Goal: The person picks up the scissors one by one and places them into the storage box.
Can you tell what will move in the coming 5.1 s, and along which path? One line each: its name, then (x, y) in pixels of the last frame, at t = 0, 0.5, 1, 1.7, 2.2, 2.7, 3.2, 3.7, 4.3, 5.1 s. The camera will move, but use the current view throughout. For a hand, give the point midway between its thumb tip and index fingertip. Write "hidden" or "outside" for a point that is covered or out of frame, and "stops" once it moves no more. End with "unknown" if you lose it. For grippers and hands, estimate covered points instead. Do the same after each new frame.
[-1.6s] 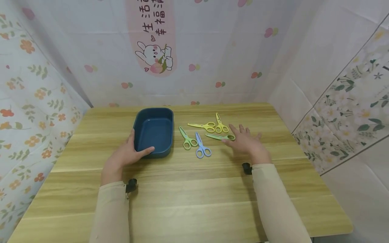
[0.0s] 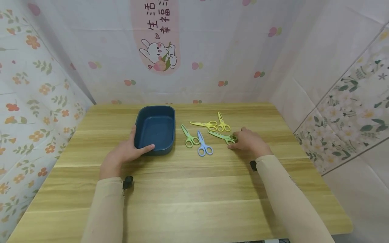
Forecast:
light green scissors: (224, 137) (224, 137) (217, 124) (185, 119) (177, 133) (175, 135) (157, 143) stops
right hand: (233, 143) (234, 144) (227, 128) (196, 123) (190, 137) (186, 138) (185, 141) (196, 144) (207, 156) (206, 157)

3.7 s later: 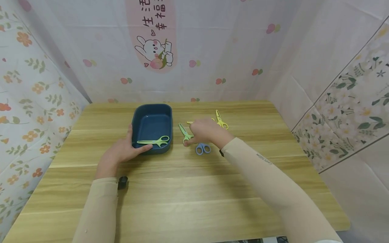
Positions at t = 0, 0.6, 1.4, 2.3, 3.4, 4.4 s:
blue scissors: (201, 146) (201, 146) (200, 143) (194, 133) (164, 130) (160, 139)
right hand: (193, 143) (204, 155) (204, 156) (200, 145) (170, 145) (165, 146)

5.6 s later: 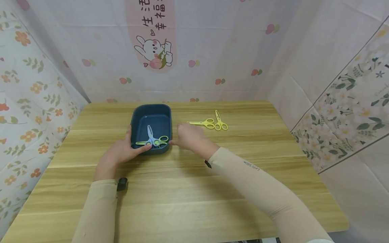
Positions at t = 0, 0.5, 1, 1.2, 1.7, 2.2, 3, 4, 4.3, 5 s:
light green scissors: (184, 132) (184, 132) (184, 132) (184, 132) (185, 134) (184, 133) (184, 134) (183, 134) (184, 134) (181, 121)
right hand: (176, 140) (181, 142) (188, 146) (188, 147) (187, 149) (185, 148) (187, 147) (186, 147) (188, 146) (188, 131)

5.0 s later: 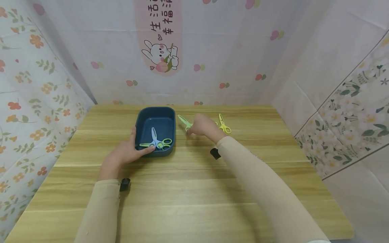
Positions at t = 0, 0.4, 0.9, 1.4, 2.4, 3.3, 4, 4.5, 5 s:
light green scissors: (186, 123) (171, 120) (162, 131) (158, 132) stops
right hand: (193, 133) (181, 130) (172, 133) (169, 130) (190, 122) (216, 130) (223, 134) (227, 134) (227, 134)

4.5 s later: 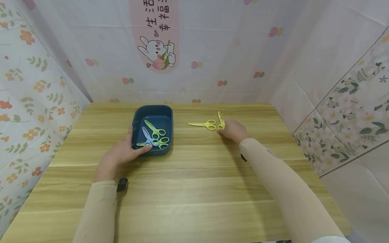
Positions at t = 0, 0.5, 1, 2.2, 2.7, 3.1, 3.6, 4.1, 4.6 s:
yellow scissors with dark markings: (222, 122) (223, 122) (219, 120) (193, 116) (177, 116) (164, 121) (161, 128) (163, 128) (164, 130)
right hand: (224, 133) (225, 132) (222, 131) (197, 127) (182, 128) (168, 134) (162, 138) (162, 136) (182, 122)

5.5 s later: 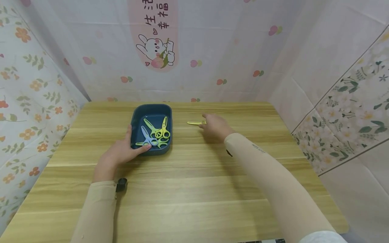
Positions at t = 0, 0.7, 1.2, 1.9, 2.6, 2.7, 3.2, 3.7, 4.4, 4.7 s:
right hand: (203, 121) (212, 124) stops

